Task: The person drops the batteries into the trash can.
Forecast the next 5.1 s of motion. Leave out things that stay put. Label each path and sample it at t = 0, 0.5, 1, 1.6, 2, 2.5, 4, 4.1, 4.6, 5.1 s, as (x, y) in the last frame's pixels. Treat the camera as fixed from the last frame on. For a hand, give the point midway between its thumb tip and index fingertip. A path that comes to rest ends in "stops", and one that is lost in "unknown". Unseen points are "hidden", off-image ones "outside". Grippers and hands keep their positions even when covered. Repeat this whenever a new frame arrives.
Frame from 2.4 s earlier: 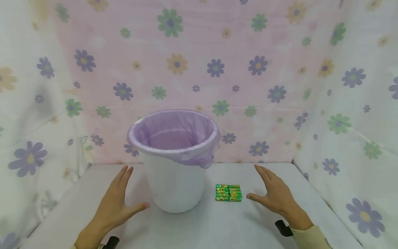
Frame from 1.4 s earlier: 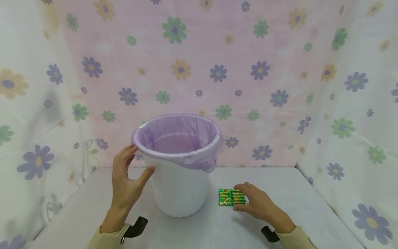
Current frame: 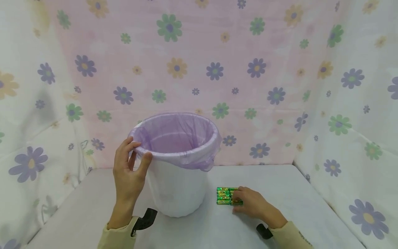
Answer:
green and gold battery: (237, 203) (234, 206) (234, 207) (238, 196) (235, 182) (233, 151) (180, 135) (180, 135) hidden hidden
right hand: (229, 207) (229, 209) (229, 209) (231, 199) (230, 186) (229, 156) (177, 138) (177, 138) (176, 138) (188, 131)

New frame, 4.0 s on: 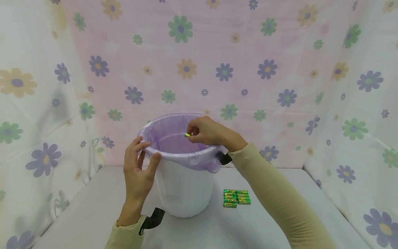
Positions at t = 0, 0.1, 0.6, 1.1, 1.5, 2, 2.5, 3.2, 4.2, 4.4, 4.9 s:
right hand: (186, 139) (185, 139) (185, 138) (196, 131) (219, 136) (236, 160) (236, 181) (235, 201) (235, 208) stops

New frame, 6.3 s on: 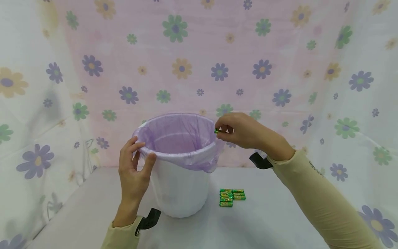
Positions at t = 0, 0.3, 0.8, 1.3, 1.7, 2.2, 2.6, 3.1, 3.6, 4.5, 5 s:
green and gold battery: (218, 131) (202, 130) (190, 131) (186, 136) (185, 136) hidden hidden hidden hidden hidden hidden
right hand: (214, 136) (198, 133) (187, 134) (182, 139) (181, 138) (181, 137) (188, 133) (216, 134) (230, 158) (234, 191) (232, 199)

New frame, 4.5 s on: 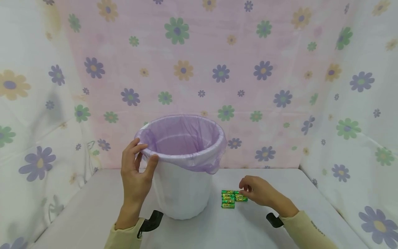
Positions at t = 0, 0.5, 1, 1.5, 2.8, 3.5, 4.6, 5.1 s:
green and gold battery: (242, 200) (242, 200) (241, 200) (240, 201) (240, 199) (242, 154) (196, 132) (188, 134)
right hand: (236, 192) (234, 200) (233, 202) (234, 204) (237, 201) (238, 157) (193, 136) (186, 138)

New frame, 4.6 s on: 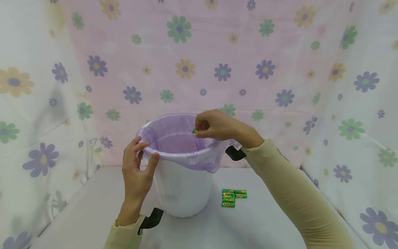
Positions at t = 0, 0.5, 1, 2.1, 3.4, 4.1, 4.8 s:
green and gold battery: (197, 131) (189, 133) (189, 135) hidden hidden hidden hidden
right hand: (194, 135) (187, 137) (186, 138) (191, 135) (233, 152) (227, 181) (223, 199)

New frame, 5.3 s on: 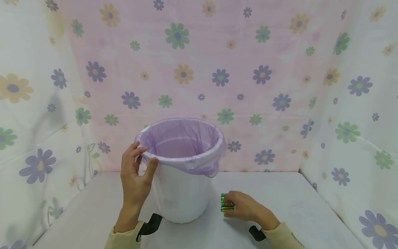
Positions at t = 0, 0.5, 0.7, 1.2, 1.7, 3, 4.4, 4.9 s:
green and gold battery: (227, 210) (227, 210) (227, 211) (224, 218) (225, 216) (234, 151) (190, 139) (188, 141)
right hand: (220, 210) (220, 212) (220, 214) (218, 220) (219, 218) (229, 154) (187, 142) (184, 143)

